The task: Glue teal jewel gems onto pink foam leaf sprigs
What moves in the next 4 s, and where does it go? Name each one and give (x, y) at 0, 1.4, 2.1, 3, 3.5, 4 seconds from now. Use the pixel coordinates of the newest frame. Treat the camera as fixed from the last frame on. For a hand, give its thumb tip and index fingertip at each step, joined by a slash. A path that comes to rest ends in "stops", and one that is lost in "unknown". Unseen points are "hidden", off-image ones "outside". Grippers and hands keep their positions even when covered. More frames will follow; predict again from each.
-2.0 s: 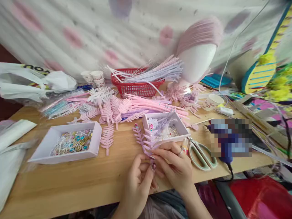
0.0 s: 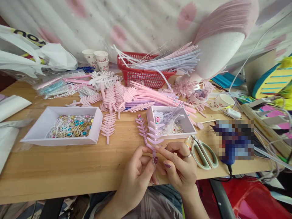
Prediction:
purple leaf sprig with pink gem: (155, 135) (151, 134) (127, 133) (129, 131) stops
left hand: (160, 155)/(155, 158) (157, 154)/(151, 155) (128, 148)/(122, 142) (219, 203)/(216, 194) (169, 168)/(176, 181) (124, 148)/(125, 150)
right hand: (168, 161)/(157, 145) (204, 146)/(200, 168) (202, 155)/(193, 171) (240, 211)/(218, 215) (223, 166)/(202, 191) (201, 151)/(179, 141)

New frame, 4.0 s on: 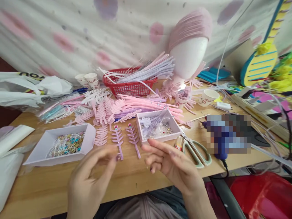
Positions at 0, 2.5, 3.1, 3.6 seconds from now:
purple leaf sprig with pink gem: (118, 141) (147, 187) (140, 204) outside
purple leaf sprig with pink gem: (133, 139) (238, 96) (245, 103) (238, 108)
left hand: (109, 157)/(112, 160) (163, 215)/(163, 209) outside outside
right hand: (171, 150)/(152, 144) (271, 122)/(277, 131) (275, 129)/(282, 144) (257, 122)/(265, 135)

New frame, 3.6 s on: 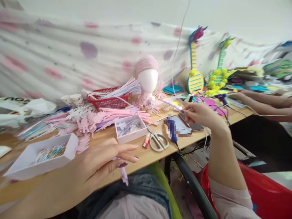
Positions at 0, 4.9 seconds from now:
purple leaf sprig with pink gem: (123, 172) (146, 108)
purple leaf sprig with pink gem: (172, 105) (151, 108)
pink leaf sprig: (83, 144) (92, 150)
left hand: (120, 157)/(136, 150) (84, 154)/(90, 153)

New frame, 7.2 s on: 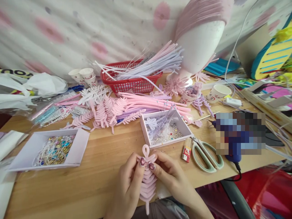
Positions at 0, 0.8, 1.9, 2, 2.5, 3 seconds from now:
pink leaf sprig: (147, 179) (155, 181) (150, 172) (152, 170) (153, 164) (154, 164)
left hand: (144, 157)/(143, 174) (151, 156)/(148, 174) (139, 153)/(143, 168) (144, 158)/(145, 177) (154, 171)/(148, 182) (153, 176)/(150, 179)
right hand: (149, 164)/(148, 171) (157, 153)/(155, 169) (154, 151)/(158, 170) (156, 149)/(159, 168) (160, 146)/(162, 164) (161, 145)/(162, 164)

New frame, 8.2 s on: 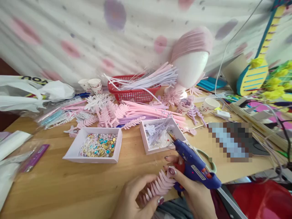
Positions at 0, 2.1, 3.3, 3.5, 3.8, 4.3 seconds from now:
pink leaf sprig: (160, 186) (139, 172) stops
blue hot glue gun: (194, 164) hidden (181, 187) stops
left hand: (159, 198)/(161, 182) (143, 171)/(140, 172) (141, 175)/(143, 179) stops

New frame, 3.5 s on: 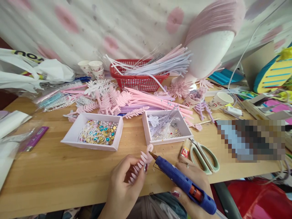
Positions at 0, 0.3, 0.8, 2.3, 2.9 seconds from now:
right hand: (170, 189)/(180, 187) (171, 192)/(173, 182) (169, 189)/(177, 185) (171, 187)/(179, 187) (168, 188)/(179, 189)

